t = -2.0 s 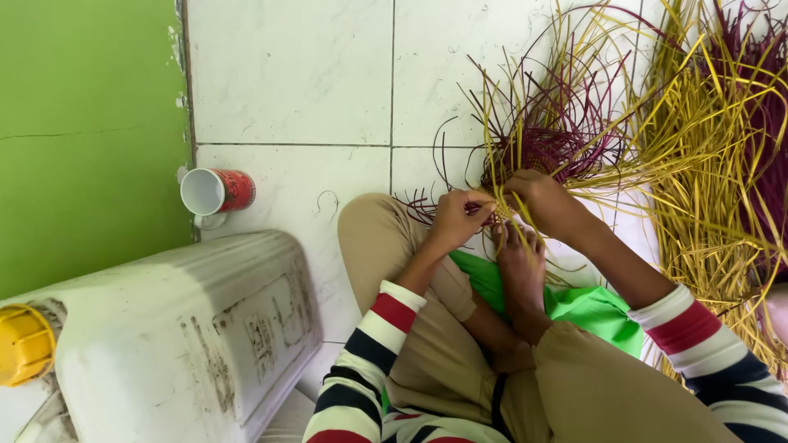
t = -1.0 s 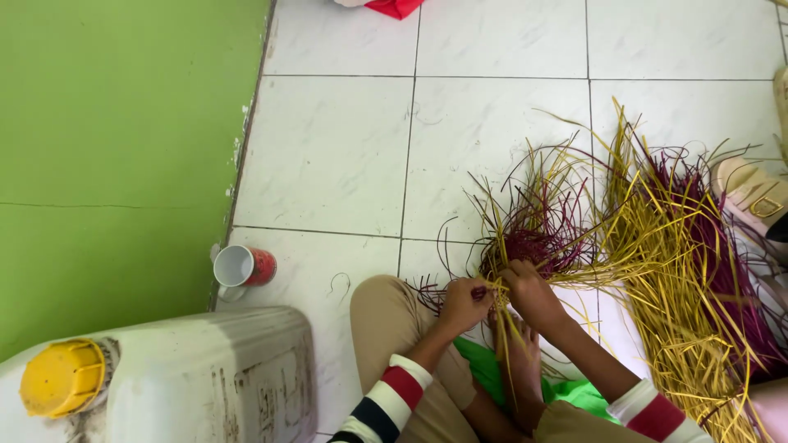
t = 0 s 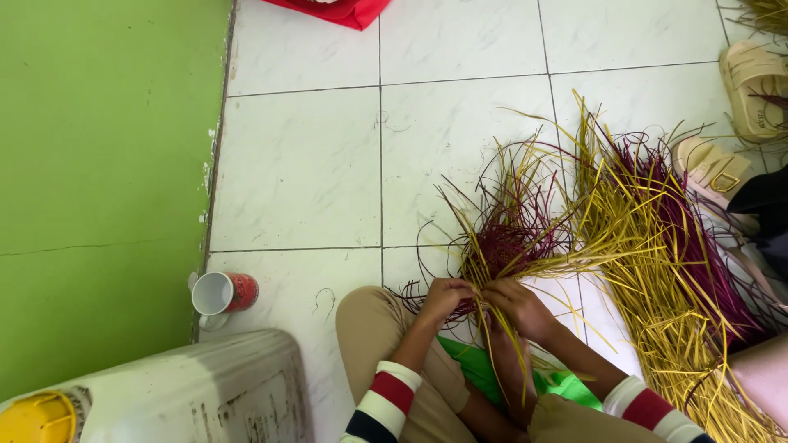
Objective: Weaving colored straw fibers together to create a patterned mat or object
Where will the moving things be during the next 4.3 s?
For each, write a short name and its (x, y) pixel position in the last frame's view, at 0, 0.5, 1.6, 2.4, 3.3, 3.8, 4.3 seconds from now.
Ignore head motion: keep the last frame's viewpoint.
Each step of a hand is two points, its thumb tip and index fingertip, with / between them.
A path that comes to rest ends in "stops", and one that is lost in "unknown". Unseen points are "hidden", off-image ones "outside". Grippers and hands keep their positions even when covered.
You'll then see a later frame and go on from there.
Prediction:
left hand: (476, 289)/(476, 287) (484, 292)/(478, 287) (484, 285)/(481, 289) (485, 286)/(486, 281) (491, 281)/(484, 281) (484, 275)/(481, 276) (471, 272)/(466, 281)
right hand: (486, 305)/(483, 296) (487, 279)/(484, 278) (484, 293)/(488, 290) (486, 278)/(489, 274) (508, 255)/(509, 249) (520, 257)/(519, 252) (518, 255)/(516, 250)

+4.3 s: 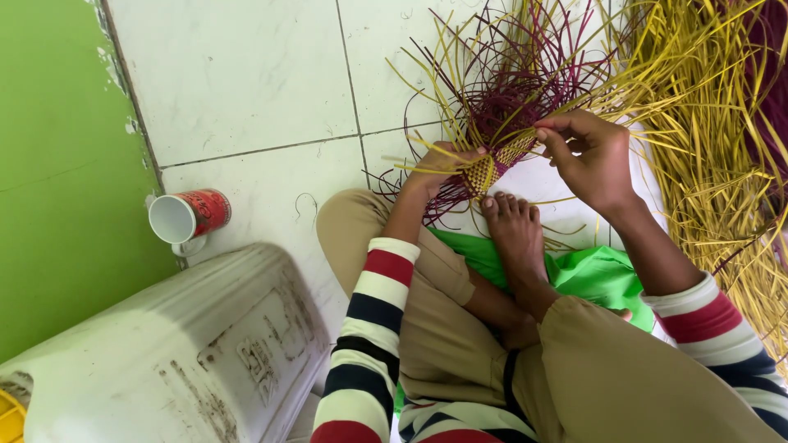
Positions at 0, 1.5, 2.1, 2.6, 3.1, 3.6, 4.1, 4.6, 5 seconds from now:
left hand: (477, 152)/(471, 162) (468, 147)/(465, 146) (469, 150)/(472, 147) (492, 156)/(485, 159) (485, 151)/(479, 173) (497, 164)/(492, 156) stops
right hand: (541, 130)/(539, 124) (549, 133)/(550, 124) (545, 135)/(545, 128) (507, 159)/(504, 187) (479, 202)/(498, 210) (484, 199)/(500, 204) (506, 157)/(499, 151) (515, 152)/(509, 150) (519, 149)/(514, 160)

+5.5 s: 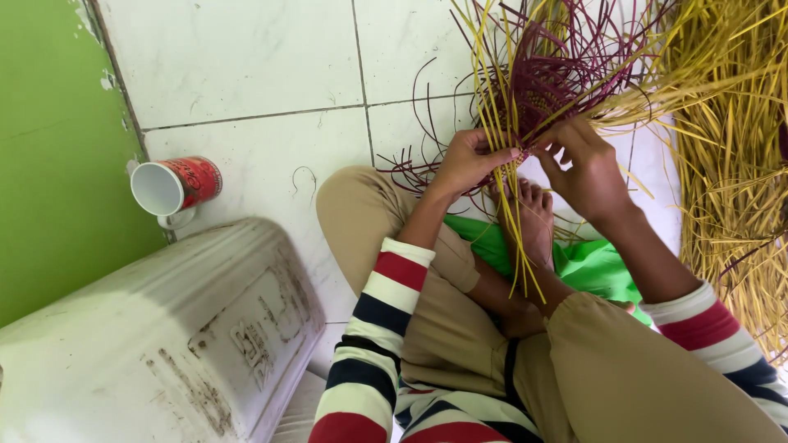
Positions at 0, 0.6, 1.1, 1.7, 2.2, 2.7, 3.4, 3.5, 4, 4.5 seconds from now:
right hand: (536, 146)/(539, 145) (528, 145)/(532, 136) (533, 146)/(536, 140) (539, 146)/(539, 141) (527, 149)/(527, 143) (536, 163)/(528, 162) (536, 147)/(531, 147) (536, 149)/(533, 146) (539, 150)/(537, 146) (530, 152)/(529, 144)

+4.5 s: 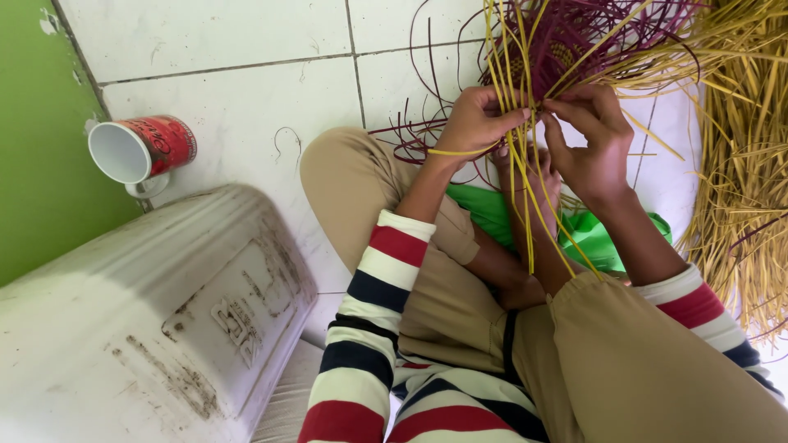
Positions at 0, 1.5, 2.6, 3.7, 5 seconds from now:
partly woven maroon and yellow straw piece: (552, 59) (553, 56) (552, 56) (558, 59) (538, 79)
right hand: (547, 110)/(546, 100) (558, 110)/(546, 100) (559, 112)/(542, 106) (554, 105)/(550, 90) (554, 88)/(547, 81)

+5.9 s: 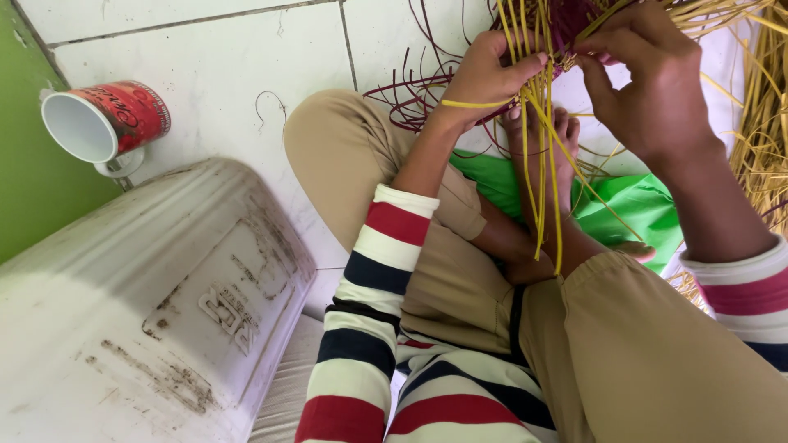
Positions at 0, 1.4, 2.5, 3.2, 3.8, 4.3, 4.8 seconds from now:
partly woven maroon and yellow straw piece: (561, 22) (566, 24) (562, 30) (561, 23) (578, 17) (572, 18) (568, 22)
right hand: (586, 47)/(578, 49) (566, 62)/(568, 65) (570, 60)/(570, 59) (579, 141)/(599, 121) (636, 40)/(589, 83) (568, 85)/(566, 83) (555, 87)/(556, 86)

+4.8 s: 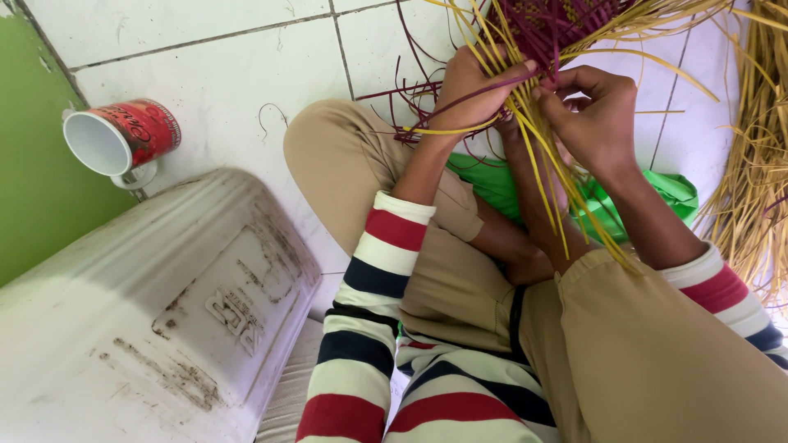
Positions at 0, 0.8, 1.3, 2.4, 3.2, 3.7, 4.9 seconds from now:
partly woven maroon and yellow straw piece: (549, 27) (552, 19) (559, 14) (556, 21) (551, 20) stops
left hand: (535, 63)/(532, 73) (539, 63)/(540, 71) (534, 66)/(532, 69) (531, 73)/(530, 79) (529, 76)/(532, 77) (538, 79)/(535, 67) (536, 80)/(538, 71)
right hand: (541, 89)/(542, 89) (535, 88)/(540, 92) (539, 90)/(535, 95) (552, 82)/(549, 78) (567, 63)/(550, 70) (553, 79)/(555, 73) (557, 62)/(556, 67)

